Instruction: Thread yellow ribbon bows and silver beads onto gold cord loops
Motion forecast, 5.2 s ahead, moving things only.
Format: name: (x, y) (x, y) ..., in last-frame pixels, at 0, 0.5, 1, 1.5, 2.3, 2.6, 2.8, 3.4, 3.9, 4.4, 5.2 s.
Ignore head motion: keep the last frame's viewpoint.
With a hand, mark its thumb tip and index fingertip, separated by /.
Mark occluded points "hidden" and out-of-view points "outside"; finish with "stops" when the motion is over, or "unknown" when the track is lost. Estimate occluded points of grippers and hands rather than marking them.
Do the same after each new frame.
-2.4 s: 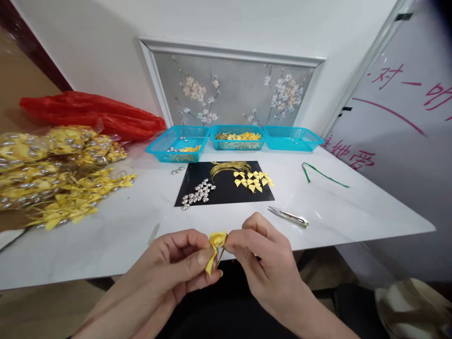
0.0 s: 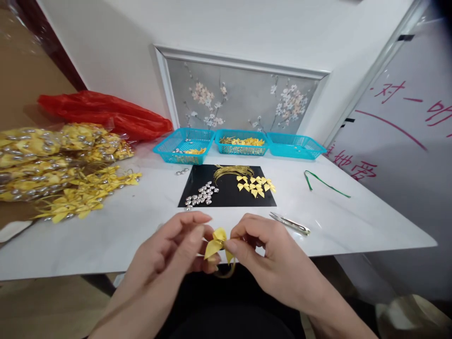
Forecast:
yellow ribbon bow with silver bead and gold loop: (219, 246) (220, 250) (228, 253) (220, 246) (220, 244) (223, 248) (223, 248) (223, 245) (223, 255) (217, 249) (225, 246)
left hand: (209, 231)/(211, 231) (220, 245)/(217, 236) (220, 249)/(229, 252) (214, 252)/(215, 245) (214, 249)/(209, 236) (216, 253)/(212, 243) (213, 252)/(209, 246) (198, 265)/(207, 261) (215, 249)/(219, 247) (215, 256)/(211, 254) (213, 256)/(211, 255)
right hand: (229, 241)/(234, 256) (234, 236)/(231, 247) (245, 198)/(236, 171) (239, 234)/(229, 231) (233, 236)/(225, 242) (254, 216)/(235, 198) (247, 205)/(243, 191) (245, 221)/(241, 229) (246, 220)/(240, 220) (246, 237)/(226, 243) (243, 231)/(232, 236)

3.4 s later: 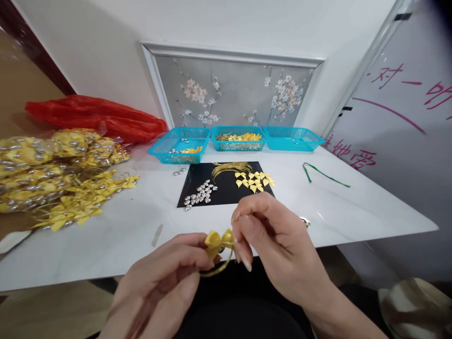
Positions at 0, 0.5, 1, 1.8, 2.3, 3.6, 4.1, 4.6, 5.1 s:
yellow ribbon bow with silver bead and gold loop: (219, 245) (221, 255) (214, 249) (222, 245) (217, 247) (221, 250) (221, 247) (214, 250) (216, 248)
thin needle with thread: hidden hidden (221, 221) hidden hidden hidden hidden hidden (230, 204)
left hand: (196, 266)/(205, 261) (213, 249)/(218, 246) (213, 255)/(210, 254) (211, 256)/(209, 255) (210, 253)/(213, 248) (218, 256)/(217, 257) (214, 253)/(217, 253) (204, 256)/(213, 263) (210, 252)/(209, 264)
right hand: (240, 220)/(236, 228) (241, 218)/(235, 219) (243, 235)/(222, 243) (240, 229)/(229, 235) (227, 240)/(227, 253) (233, 238)/(223, 252) (222, 256)/(221, 247) (231, 244)/(230, 254) (237, 225)/(221, 228)

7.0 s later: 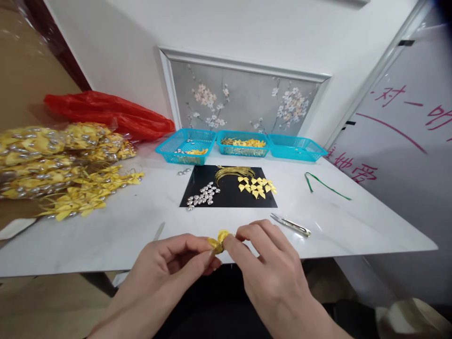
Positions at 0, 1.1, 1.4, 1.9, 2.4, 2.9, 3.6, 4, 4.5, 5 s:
yellow ribbon bow with silver bead and gold loop: (219, 243) (215, 239) (214, 245) (217, 245) (215, 240) (216, 243) (229, 223) (245, 214) (249, 219) (249, 219)
silver thread snips: (292, 225) (292, 225) (292, 225) (292, 225) (292, 225) (292, 225) (287, 213) (285, 224) (277, 228) (268, 226)
thin needle with thread: hidden hidden (226, 265) (223, 245) (223, 238) (240, 249) (261, 263) hidden hidden hidden
left hand: (217, 252)/(218, 258) (222, 250)/(220, 259) (214, 244)/(209, 264) (212, 247)/(213, 255) (222, 242)/(211, 242) (218, 244)/(209, 241) (234, 228)/(229, 220) (246, 216)/(238, 212) (252, 221)/(238, 209) (251, 221)/(241, 212)
right hand: (240, 244)/(222, 242) (228, 253)/(205, 255) (235, 238)/(225, 251) (233, 232)/(231, 239) (231, 230)/(231, 239) (257, 216)/(257, 227) (301, 224)/(288, 224) (280, 233)/(270, 226) (279, 232)/(268, 225) (272, 231)/(264, 225)

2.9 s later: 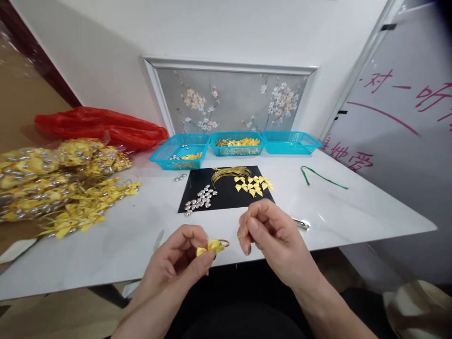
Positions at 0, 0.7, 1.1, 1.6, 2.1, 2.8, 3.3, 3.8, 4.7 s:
yellow ribbon bow with silver bead and gold loop: (212, 248) (224, 226) (240, 215) (243, 220) (244, 220) (254, 192) (250, 198) (256, 201) (237, 230)
silver thread snips: (299, 223) (284, 210) (280, 221) (272, 226) (262, 225) (258, 202) (283, 204) (294, 214) (294, 214)
thin needle with thread: (236, 251) (259, 262) hidden hidden hidden hidden (266, 211) hidden hidden
left hand: (213, 248)/(206, 246) (229, 231)/(225, 223) (240, 217)/(232, 214) (245, 222)/(232, 211) (245, 222)/(235, 214) (255, 191)/(248, 189) (248, 197)/(242, 189) (251, 206)/(251, 199) (238, 222)/(238, 233)
right hand: (248, 218)/(249, 228) (299, 219)/(286, 220) (274, 231)/(264, 225) (272, 231)/(263, 224) (266, 230)/(259, 225) (268, 203)/(262, 200) (289, 200)/(284, 194) (264, 201)/(259, 200) (254, 216)/(249, 222)

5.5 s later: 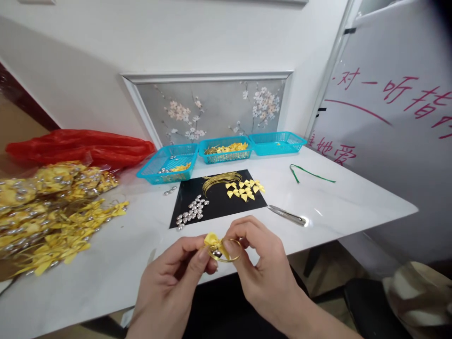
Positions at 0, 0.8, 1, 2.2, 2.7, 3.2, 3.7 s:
yellow ribbon bow with silver bead and gold loop: (217, 249) (220, 253) (217, 256) (223, 267) (217, 270) (213, 277) (211, 285)
right hand: (231, 241)/(229, 255) (225, 249)/(240, 279) (225, 255)/(239, 279) (223, 245)/(238, 269) (217, 254)/(229, 275) (213, 259)/(227, 282) (205, 264)/(223, 291)

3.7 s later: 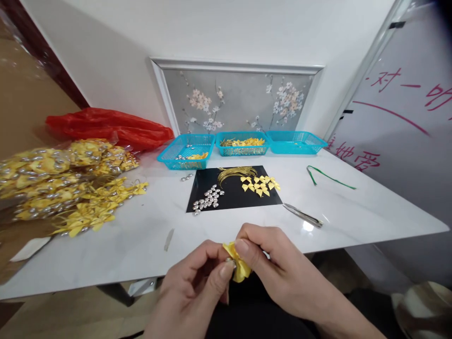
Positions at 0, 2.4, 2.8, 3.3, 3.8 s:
left hand: (236, 258)/(237, 275) (177, 235)/(174, 234) (203, 233)/(204, 231) (273, 216)/(271, 208) (276, 193)/(267, 206)
right hand: (233, 242)/(249, 269) (279, 224)/(275, 230) (278, 232)/(278, 238) (291, 214)/(284, 216) (282, 207)/(275, 201)

